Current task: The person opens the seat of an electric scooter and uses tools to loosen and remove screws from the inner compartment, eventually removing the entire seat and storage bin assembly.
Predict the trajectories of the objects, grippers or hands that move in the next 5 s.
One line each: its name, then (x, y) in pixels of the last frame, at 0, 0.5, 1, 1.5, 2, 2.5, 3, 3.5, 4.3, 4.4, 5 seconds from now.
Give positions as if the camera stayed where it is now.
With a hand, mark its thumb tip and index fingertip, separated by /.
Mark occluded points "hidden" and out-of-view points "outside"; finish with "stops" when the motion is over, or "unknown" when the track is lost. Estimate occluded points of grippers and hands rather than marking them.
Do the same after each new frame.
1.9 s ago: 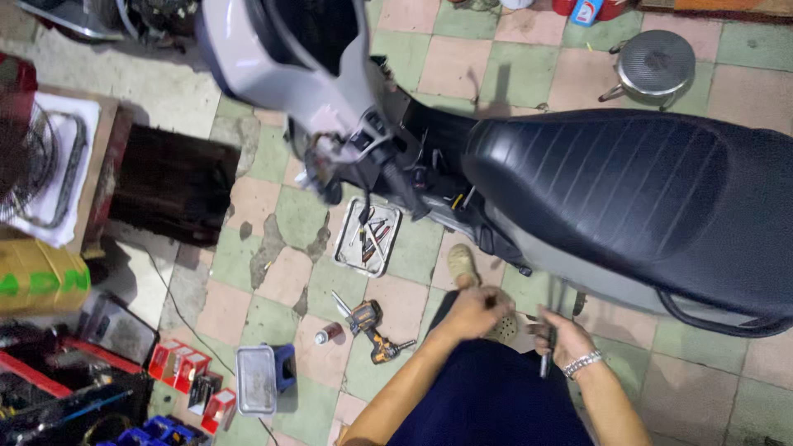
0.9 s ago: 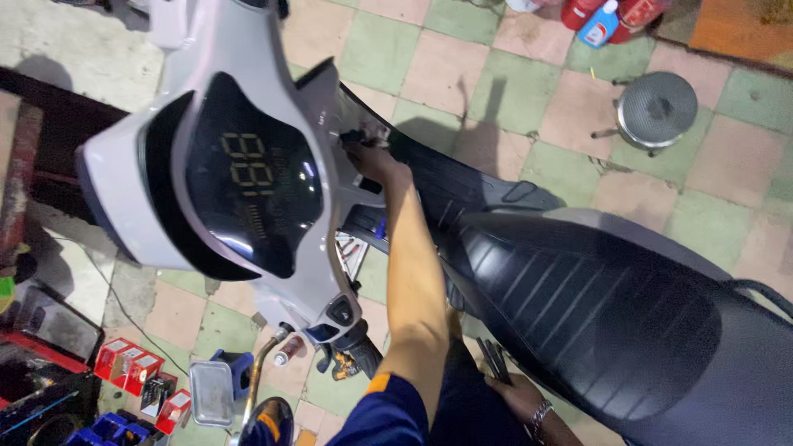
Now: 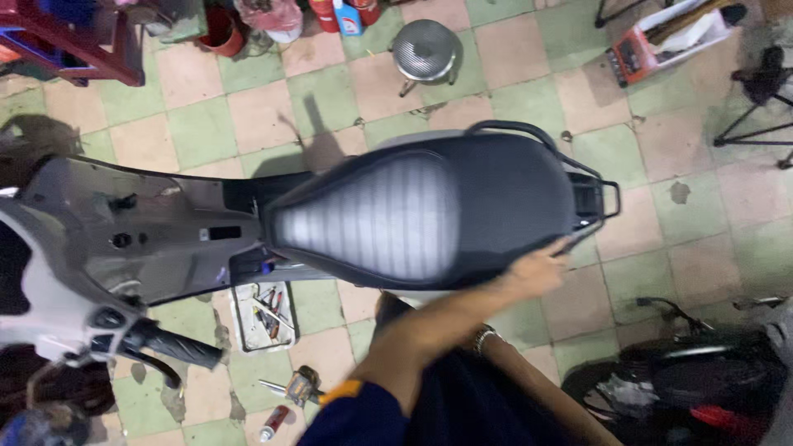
black OSAKAR scooter seat: (428, 213) (360, 215) (158, 259) (153, 264) stops
black T-handle socket wrench: (441, 321) (450, 351) (395, 344) (414, 358) (422, 352) (494, 276) (611, 223) (614, 203) (660, 209) stops
silver T-handle socket wrench: (426, 321) (441, 338) (399, 326) (408, 325) (368, 365) (357, 369) (448, 337) (490, 317) (511, 299) (501, 263) (469, 231)
left hand: (548, 293)/(552, 283) (414, 341)/(429, 324) (132, 371)/(65, 391) (386, 356)/(384, 331) (367, 369)/(362, 351) (367, 365)/(373, 350) (451, 328)/(456, 319) (487, 309)/(488, 302) (524, 289)/(518, 272) (532, 251)/(529, 244) (503, 229)/(504, 218)
right hand: (456, 344)/(450, 334) (464, 352)/(467, 347) (409, 349)/(416, 339) (416, 331)/(401, 345) (416, 331)/(404, 333) (517, 297)/(502, 293) (618, 261)/(606, 259) (619, 246)/(607, 249) (585, 281)/(589, 270) (570, 277)/(568, 269) (642, 279)/(627, 275)

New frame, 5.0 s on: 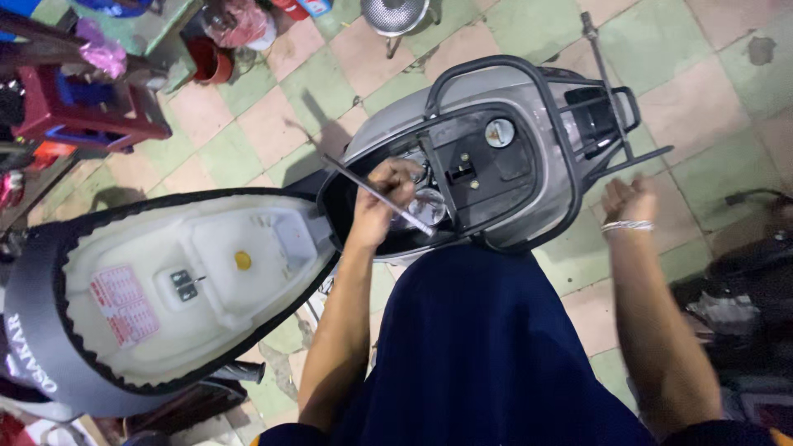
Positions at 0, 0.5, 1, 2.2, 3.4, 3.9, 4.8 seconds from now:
black T-handle socket wrench: (613, 99) (598, 85) (627, 130) (695, 266) (635, 282) (516, 266) (391, 216)
silver T-handle socket wrench: (382, 198) (378, 273) (474, 192) (573, 129) (606, 106) stops
left hand: (414, 186)/(417, 173) (400, 281)/(404, 261) (516, 247)/(537, 226) (588, 198)/(595, 186) (522, 220)/(524, 221) (491, 211)/(498, 213) (447, 183)/(452, 178)
right hand: (645, 175)/(633, 173) (639, 138)/(618, 154) (638, 192)/(632, 187) (656, 330)/(644, 321) (628, 308)/(625, 291) (534, 283)/(546, 273) (496, 179)/(499, 194)

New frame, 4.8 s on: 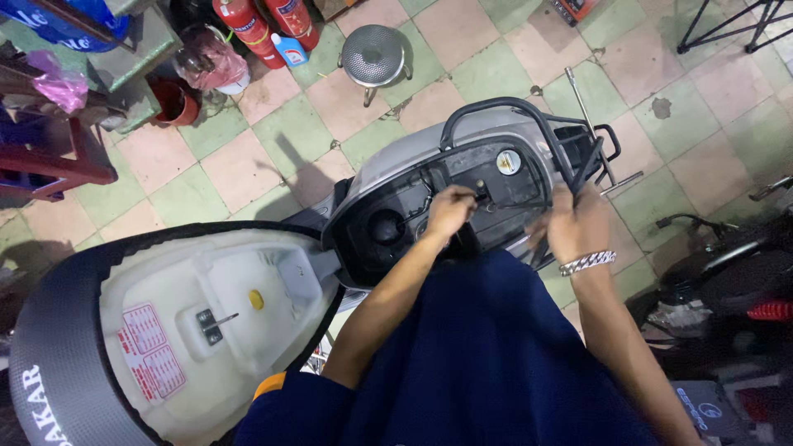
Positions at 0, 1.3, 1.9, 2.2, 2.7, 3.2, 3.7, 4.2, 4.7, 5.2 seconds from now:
black T-handle socket wrench: (558, 198) (515, 203) (521, 185) (525, 195) (528, 186) (527, 187) (535, 171) (584, 161) (577, 145) (534, 148)
left hand: (471, 198)/(475, 194) (504, 210)/(502, 197) (512, 197)/(500, 188) (521, 201)/(508, 191) (518, 197)/(512, 181) (522, 196)/(505, 183) (504, 212)/(499, 197) (503, 208)/(499, 199) (502, 212)/(495, 206) (472, 203)/(472, 200)
right hand: (562, 183)/(559, 198) (506, 202)/(510, 186) (519, 196)/(513, 188) (519, 198)/(514, 194) (524, 191)/(518, 186) (524, 196)/(515, 189) (524, 189)/(519, 183) (559, 179)/(549, 179) (551, 158)/(546, 157) (520, 165)/(515, 162)

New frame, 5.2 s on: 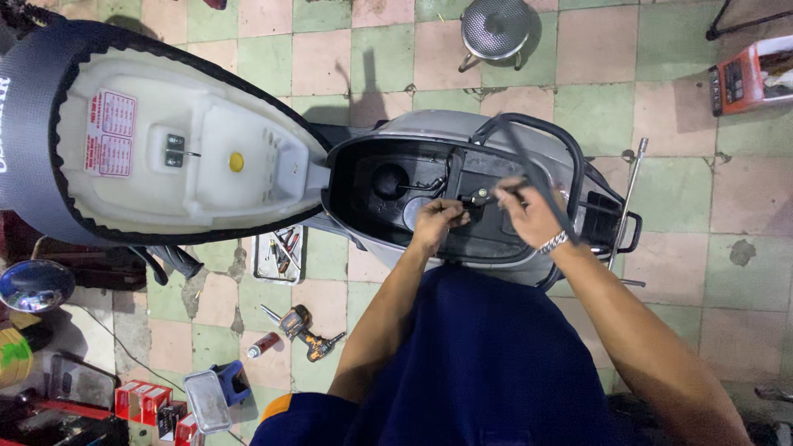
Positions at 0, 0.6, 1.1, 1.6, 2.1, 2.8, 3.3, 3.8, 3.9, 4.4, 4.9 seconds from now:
black T-handle socket wrench: (523, 180) (524, 176) (501, 181) (485, 185) (488, 169) (488, 174) (482, 163) (502, 158) (509, 163) (579, 162) (603, 174)
left hand: (457, 207)/(460, 205) (474, 197)/(477, 185) (494, 194)/(495, 178) (485, 205)/(483, 171) (497, 190)/(486, 174) (494, 199)/(485, 189) (471, 202)/(471, 190) (478, 206)/(476, 190) (478, 205)/(476, 190) (490, 198)/(486, 185) (491, 188)/(480, 186)
right hand: (501, 188)/(500, 184) (507, 180)/(507, 174) (466, 185)/(511, 136) (523, 132)/(495, 152) (502, 173)/(491, 157) (495, 174)/(486, 174) (493, 175)/(481, 167) (490, 146)/(496, 166) (496, 149)/(506, 171) (558, 141)/(562, 177) (590, 152)/(588, 190)

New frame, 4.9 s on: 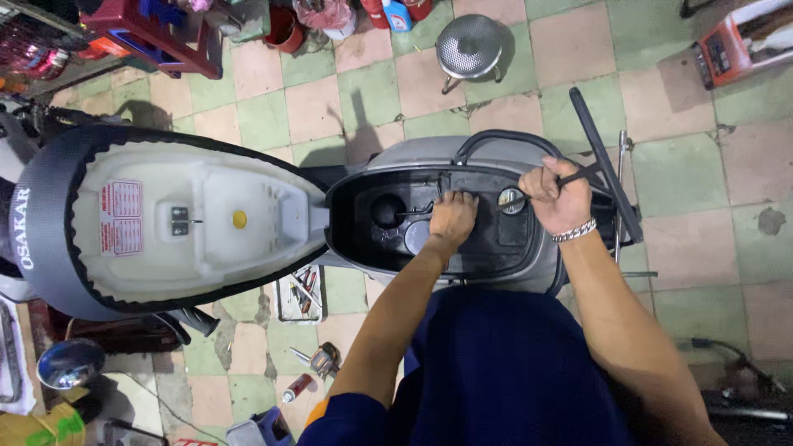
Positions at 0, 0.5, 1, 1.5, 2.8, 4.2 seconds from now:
black T-handle socket wrench: (570, 178) (573, 179) (579, 181) (582, 180) (484, 213) (367, 214)
left hand: (476, 202)/(467, 202) (475, 214)/(465, 203) (479, 208)/(463, 201) (471, 202)/(462, 202) (378, 227)/(382, 222) (377, 261)/(377, 249)
right hand: (553, 160)/(559, 196) (557, 160)/(563, 194) (564, 160)/(569, 195) (566, 162)/(570, 197) (461, 204)/(475, 233) (361, 203)/(357, 219)

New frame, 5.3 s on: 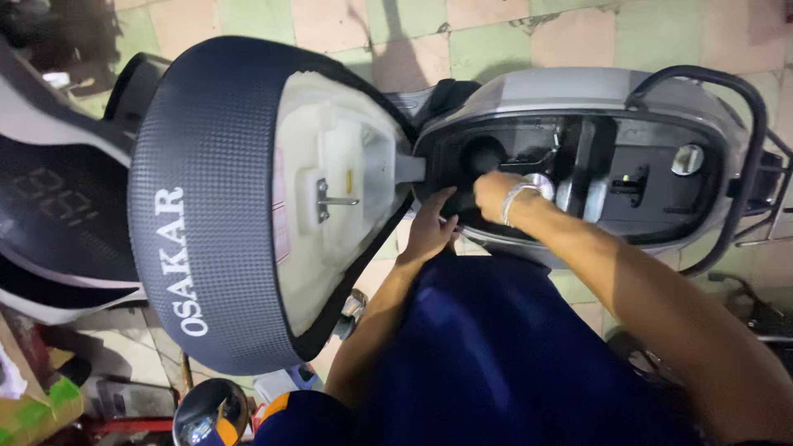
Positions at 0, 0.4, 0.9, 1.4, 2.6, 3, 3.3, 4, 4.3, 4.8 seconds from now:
black T-handle socket wrench: (465, 202) (442, 236) (445, 231) (453, 215) (433, 220) (424, 211) (426, 220) (423, 236) (430, 207) (425, 220)
left hand: (453, 221)/(450, 194) (432, 209)/(434, 200) (468, 242)/(458, 251) (490, 246)/(478, 235) (402, 252)/(402, 260) (405, 284)/(402, 287) (404, 284)/(400, 287) (411, 223)/(410, 225) (407, 218)/(406, 220) (406, 218)/(406, 218)
right hand: (479, 211)/(490, 211) (450, 217)/(454, 212) (507, 222)/(497, 199) (439, 211)/(439, 212) (429, 211)/(432, 215) (427, 209)/(429, 212) (434, 218)/(431, 214) (441, 207)/(436, 210) (435, 200)/(437, 208) (443, 197)/(444, 199)

